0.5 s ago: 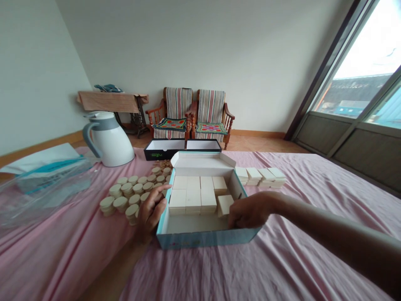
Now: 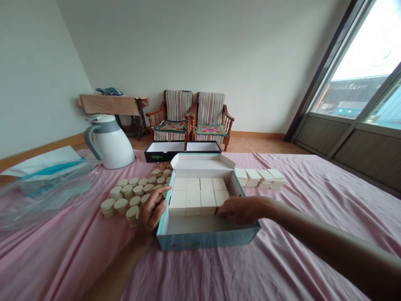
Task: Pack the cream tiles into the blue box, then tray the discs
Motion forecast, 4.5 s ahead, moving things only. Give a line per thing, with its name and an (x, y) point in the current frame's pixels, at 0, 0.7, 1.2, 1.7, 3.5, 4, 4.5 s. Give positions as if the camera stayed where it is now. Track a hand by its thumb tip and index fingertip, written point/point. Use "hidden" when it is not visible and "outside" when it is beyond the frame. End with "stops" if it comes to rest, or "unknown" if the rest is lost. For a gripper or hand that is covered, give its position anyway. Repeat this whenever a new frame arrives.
right hand: (232, 216)/(225, 224) (235, 211)/(232, 210) (233, 201)/(233, 203) (243, 214)/(241, 218) (249, 221)/(242, 231) (241, 203)/(236, 208) (235, 202)/(227, 194)

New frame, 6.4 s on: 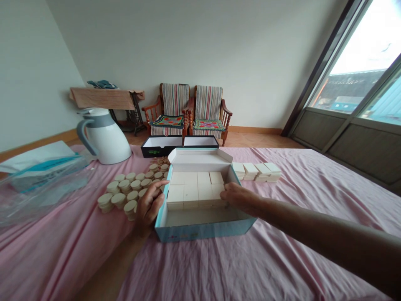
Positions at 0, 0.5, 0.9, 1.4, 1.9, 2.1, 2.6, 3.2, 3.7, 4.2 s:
stack of cream square tiles: (239, 170) (239, 170) (239, 170) (236, 169) (234, 170) (233, 169) (233, 165) (232, 159) (187, 203) (176, 210)

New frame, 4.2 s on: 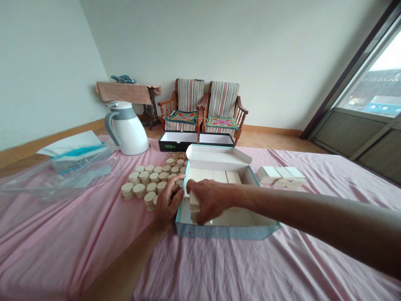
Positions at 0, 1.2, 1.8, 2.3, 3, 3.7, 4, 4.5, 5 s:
stack of cream square tiles: (269, 175) (269, 175) (269, 175) (269, 175) (269, 175) (269, 175) (269, 175) (259, 172) (258, 173)
single cream square tile: hidden (210, 194) (197, 210) (193, 208) stops
right hand: (201, 225)/(189, 195) (211, 193)/(206, 188) (225, 224)/(221, 235) (216, 221)/(211, 229) (213, 221)/(202, 233) (276, 175)/(264, 158) (270, 183)/(259, 164) (262, 179)/(252, 166) (262, 181)/(252, 167)

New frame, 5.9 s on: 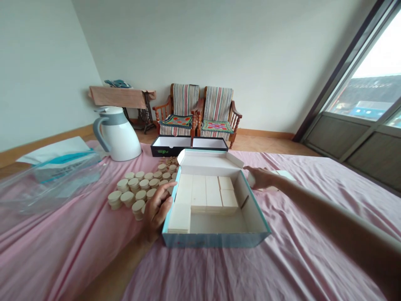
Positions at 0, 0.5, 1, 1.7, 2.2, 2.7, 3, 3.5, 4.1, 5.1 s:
stack of cream square tiles: (251, 178) (256, 174) (206, 211) (197, 220) (200, 223) (200, 221) stops
left hand: (173, 197)/(176, 185) (173, 198)/(176, 184) (173, 198)/(176, 184) (172, 199)/(175, 185) (172, 198)/(176, 185) (172, 198)/(176, 184) (173, 198)/(176, 184) (179, 211)/(185, 205) (188, 216)/(188, 222) (153, 193)/(154, 187)
right hand: (254, 188)/(244, 168) (260, 182)/(252, 167) (214, 233)/(199, 203) (200, 239)/(187, 196) (226, 226)/(221, 233) (223, 226)/(216, 238) (221, 228)/(213, 240) (272, 191)/(264, 185) (262, 199)/(254, 197) (276, 190)/(263, 168)

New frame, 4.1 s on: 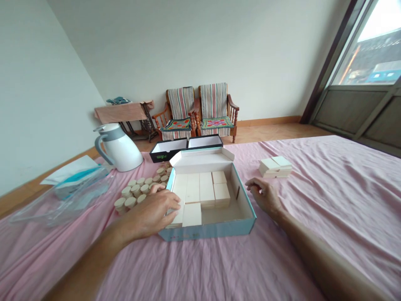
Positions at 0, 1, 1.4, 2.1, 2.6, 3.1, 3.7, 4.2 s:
stack of cream square tiles: (269, 167) (266, 166) (262, 168) (259, 169) (259, 171) (230, 180) (208, 206) (210, 214)
left hand: (177, 212)/(179, 217) (144, 196)/(146, 191) (147, 195)/(148, 190) (150, 194)/(150, 190) (150, 195)/(150, 190) (150, 198)/(153, 192) stops
right hand: (254, 188)/(246, 187) (272, 178)/(256, 157) (265, 177)/(255, 162) (263, 178)/(251, 162) (261, 177)/(253, 167) (236, 192)/(222, 174) (215, 223)/(199, 201) (213, 227)/(200, 197)

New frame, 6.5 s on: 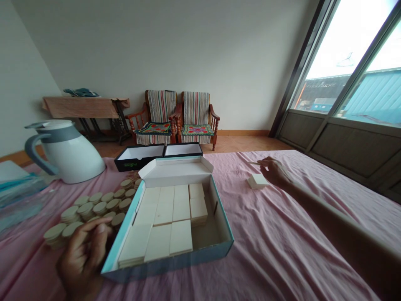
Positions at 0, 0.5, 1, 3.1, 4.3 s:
stack of cream square tiles: (259, 181) (259, 181) (258, 180) (252, 183) (193, 234)
single cream square tile: (256, 166) (257, 177) (259, 176) hidden hidden
right hand: (262, 167)/(255, 165) (260, 177)/(259, 179) (261, 189)/(253, 165) (254, 191)/(246, 176) (208, 249)/(196, 219)

